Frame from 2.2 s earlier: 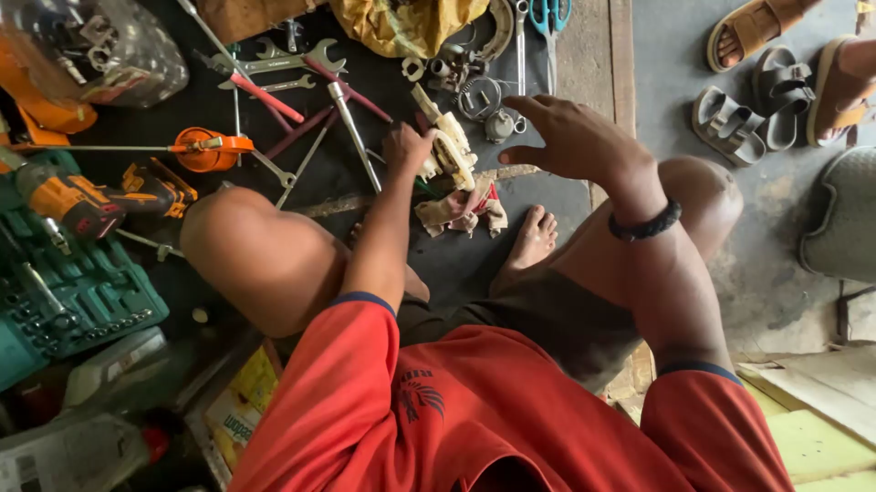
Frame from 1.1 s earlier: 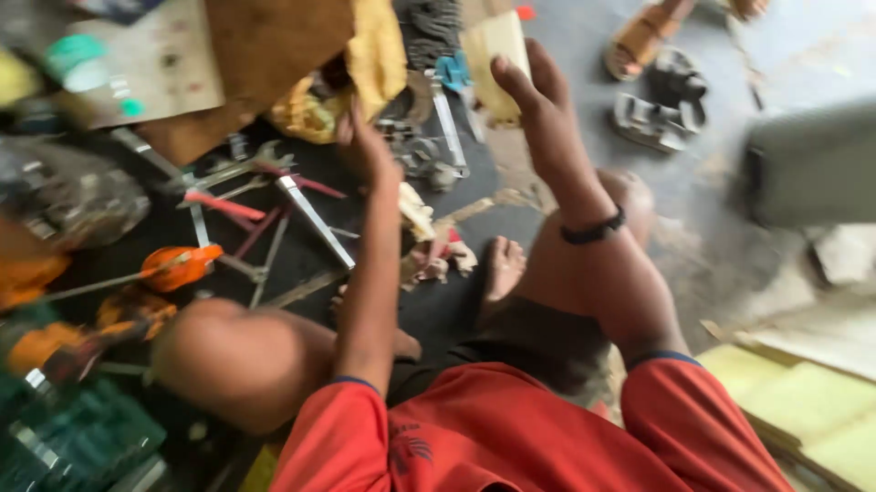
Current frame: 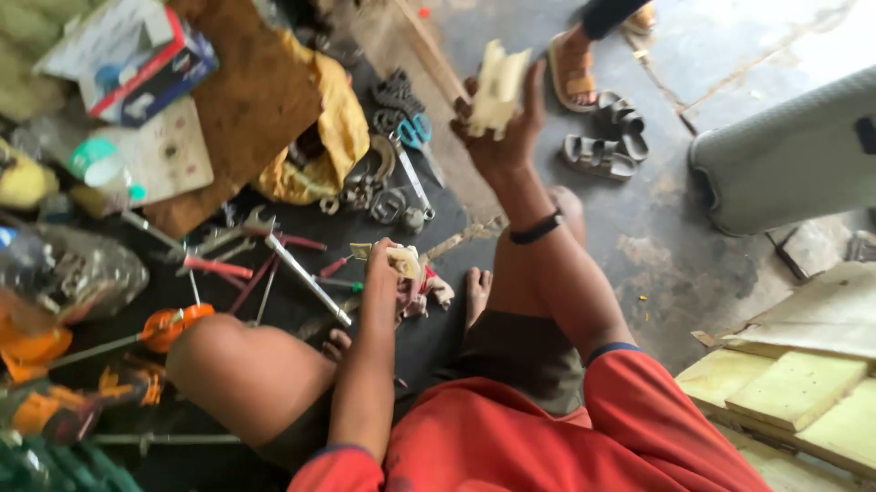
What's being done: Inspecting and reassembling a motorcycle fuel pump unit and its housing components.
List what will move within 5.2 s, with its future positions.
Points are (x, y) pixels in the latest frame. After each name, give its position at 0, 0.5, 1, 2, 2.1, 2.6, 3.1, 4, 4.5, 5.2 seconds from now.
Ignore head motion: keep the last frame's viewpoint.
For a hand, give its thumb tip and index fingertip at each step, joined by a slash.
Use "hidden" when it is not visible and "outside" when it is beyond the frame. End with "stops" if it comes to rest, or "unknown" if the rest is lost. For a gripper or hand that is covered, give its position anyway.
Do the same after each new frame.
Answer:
cream plastic housing sleeve: (498, 89) (493, 76) (445, 93) (416, 163) (417, 164) (455, 91) (433, 101) (444, 111) (451, 117) (451, 123)
cream fuel pump unit with oval flange: (393, 260) (440, 202) (236, 243) (394, 184) (400, 181) (319, 157) (307, 176) (293, 161) (348, 139) (425, 127)
left hand: (388, 201)/(363, 211) (243, 148)/(300, 123) (354, 184)/(350, 159) (358, 182)/(362, 182) (359, 183)/(362, 180) (405, 189)/(360, 158) (395, 200)/(356, 169) (377, 200)/(344, 152) (381, 191)/(350, 151) (383, 192)/(354, 159)
right hand: (548, 68)/(485, 70) (512, 73)/(477, 64) (459, 93)/(441, 66) (402, 192)/(420, 135) (404, 193)/(420, 137) (453, 105)/(487, 49) (441, 109)/(443, 61) (444, 127)/(459, 69) (413, 141)/(489, 67) (404, 153)/(498, 61)

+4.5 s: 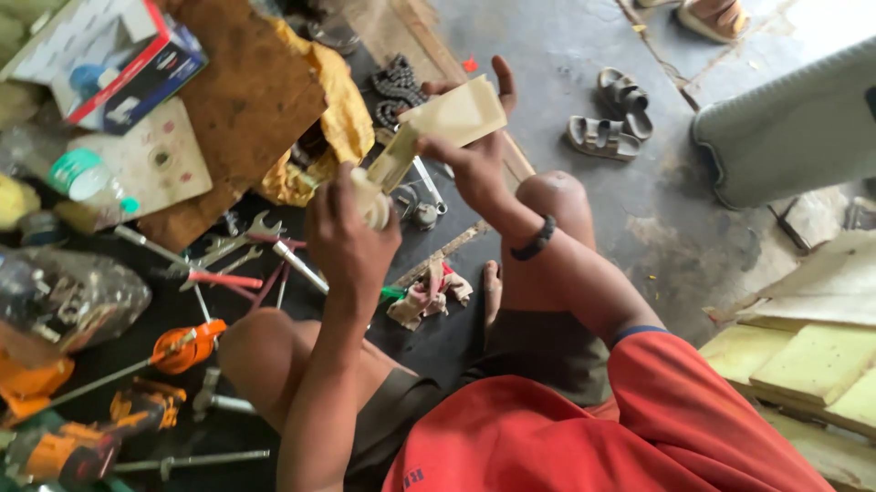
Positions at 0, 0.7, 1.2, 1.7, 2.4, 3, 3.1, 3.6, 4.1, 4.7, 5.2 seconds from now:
cream plastic housing sleeve: (457, 115) (458, 122) (417, 147) (407, 137) (432, 109) (461, 102) (447, 108) (450, 119) (437, 93) (430, 75) (441, 56)
cream fuel pump unit with oval flange: (374, 191) (372, 199) (366, 205) (361, 199) (367, 199) (359, 196) (348, 206) (362, 219) (352, 215) (335, 185) (341, 177)
left hand: (383, 198)/(349, 158) (386, 199)/(353, 166) (383, 201)/(350, 165) (393, 204)/(354, 166) (400, 212)/(356, 175) (397, 207)/(358, 186) (389, 206)/(350, 185) (357, 193)/(347, 183) (352, 184)/(347, 175) (356, 193)/(305, 149) (370, 191)/(319, 156)
right hand: (418, 143)/(496, 57) (407, 157)/(508, 50) (382, 192)/(449, 75) (411, 176)/(421, 84) (412, 129)/(446, 74) (462, 113)/(471, 90) (451, 114)/(465, 86) (439, 121)/(450, 90) (452, 113)/(453, 80) (428, 99)/(450, 44) (456, 67)/(464, 4)

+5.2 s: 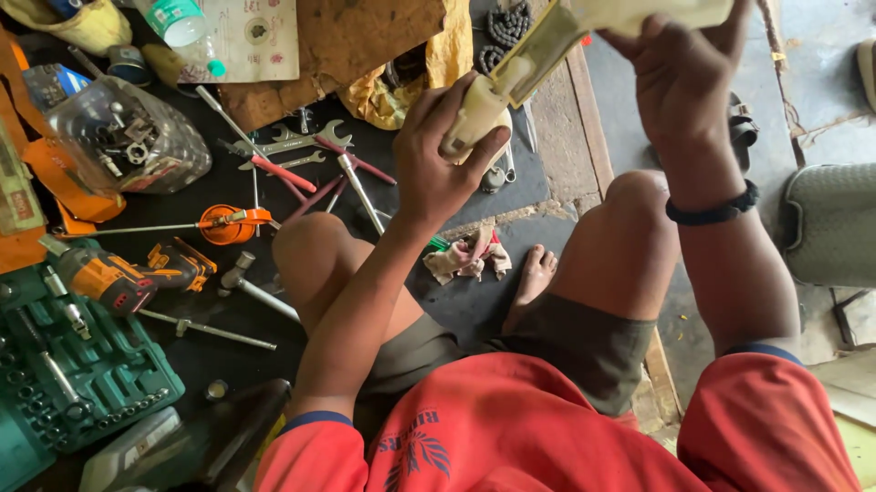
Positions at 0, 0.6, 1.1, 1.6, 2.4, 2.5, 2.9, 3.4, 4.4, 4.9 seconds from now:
cream plastic housing sleeve: (649, 11) (658, 5) (664, 25) (651, 59) (675, 64) (678, 66) (662, 56) (649, 51) (564, 76) (571, 83)
cream fuel pump unit with oval flange: (485, 107) (499, 109) (522, 108) (528, 122) (530, 120) (532, 119) (525, 119) (513, 125) (482, 131) (493, 132)
left hand: (508, 131)/(472, 76) (509, 129)/(486, 77) (520, 134)/(506, 82) (534, 140)/(526, 77) (537, 142)/(537, 79) (540, 141)/(538, 79) (535, 138)/(529, 76) (520, 143)/(511, 81) (503, 141)/(480, 89) (515, 143)/(492, 87)
right hand: (659, 29)/outside (684, 30)/(679, 25) (672, 54)/outside (681, 80)/(664, 56) (628, 121)/(701, 8) (631, 118)/(713, 17) (620, 107)/(665, 31) (591, 84)/(635, 33) (523, 130)/(591, 15) (557, 125)/(596, 40)

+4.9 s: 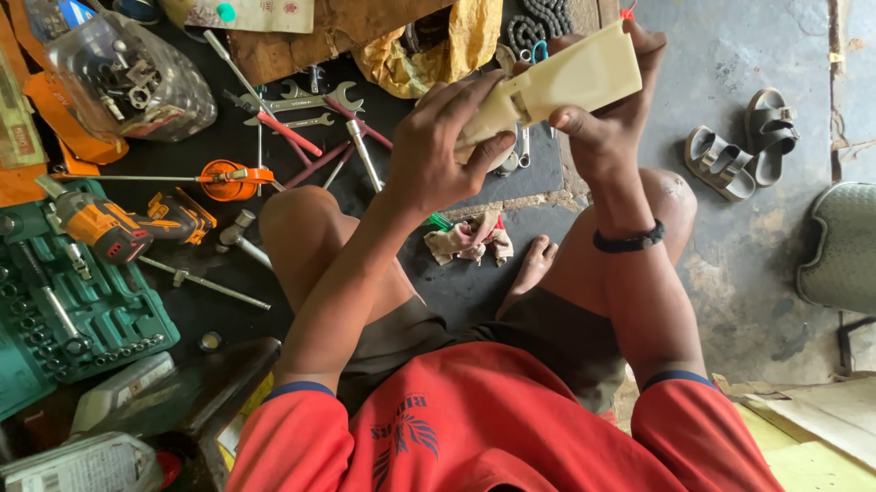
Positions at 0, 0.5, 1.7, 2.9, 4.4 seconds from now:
cream plastic housing sleeve: (579, 75) (556, 80) (550, 224) (551, 191) (575, 103)
cream fuel pump unit with oval flange: (489, 118) (479, 129) (442, 238) (435, 229) (496, 166)
left hand: (511, 133)/(493, 68) (518, 146)/(455, 31) (475, 262)/(453, 211) (454, 199)/(441, 215) (526, 172)/(498, 139)
right hand: (555, 121)/(615, 29) (527, 116)/(597, 32) (548, 254)/(551, 195) (566, 161)/(538, 168) (631, 52)/(620, 51)

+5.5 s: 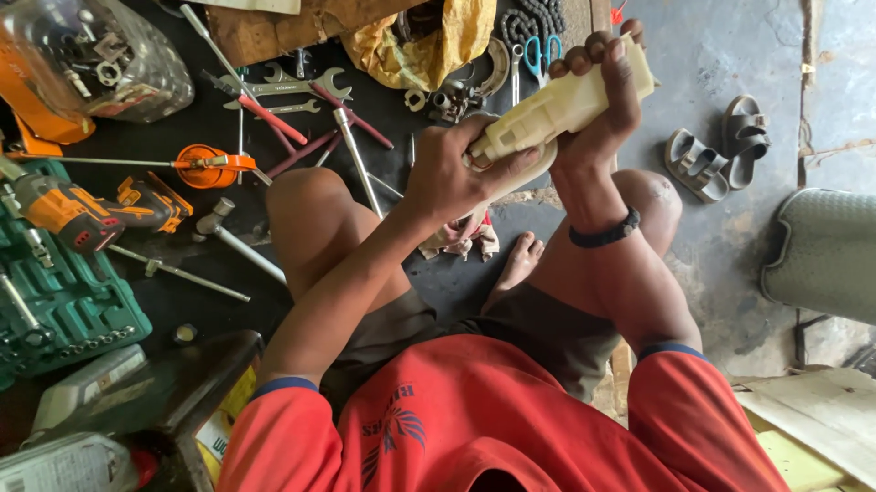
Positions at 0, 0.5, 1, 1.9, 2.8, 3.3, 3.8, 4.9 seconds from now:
cream plastic housing sleeve: (582, 97) (582, 98) (529, 44) (620, 54) (583, 49) (536, 23) (527, 16) (495, 30)
cream fuel pump unit with oval flange: (498, 150) (503, 150) (474, 114) (499, 116) (486, 85) (442, 11) (440, 17) (427, 52)
left hand: (532, 156)/(509, 137) (534, 154)/(506, 134) (509, 110)/(465, 78) (519, 150)/(493, 106) (441, 137)/(394, 49) (455, 23)/outside outside (408, 50)/(398, 39)
right hand: (617, 52)/(629, 21) (616, 54)/(621, 23) outside/(543, 2) (650, 30)/(613, 20) outside/(604, 0) outside outside outside

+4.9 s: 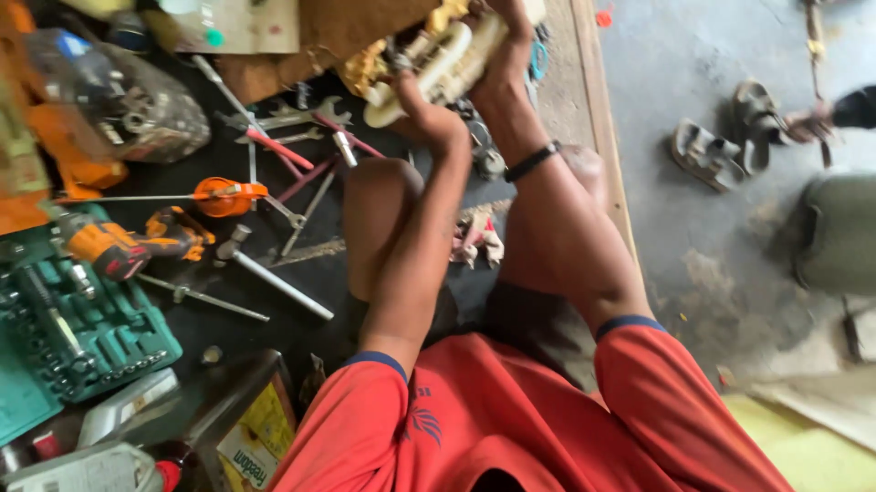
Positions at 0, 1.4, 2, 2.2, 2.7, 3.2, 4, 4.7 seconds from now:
cream plastic housing sleeve: (479, 48) (508, 22) (492, 35) (492, 35) (487, 7) (450, 11) (365, 21) (452, 98)
cream fuel pump unit with oval flange: (422, 75) (413, 73) (430, 86) (435, 87) (398, 68) (525, 56) (442, 123) (562, 139)
left hand: (403, 75)/(395, 67) (403, 78)/(377, 60) (435, 83)/(401, 81) (443, 80)/(407, 83) (372, 77)/(388, 38) (532, 133)/(476, 52) (345, 31)/outside (376, 102)/(423, 49)
right hand: outside/(486, 10) outside outside/(500, 5) outside/(495, 3) (474, 24)/(432, 16) outside (442, 179)/(443, 52) (596, 165)/(576, 89)

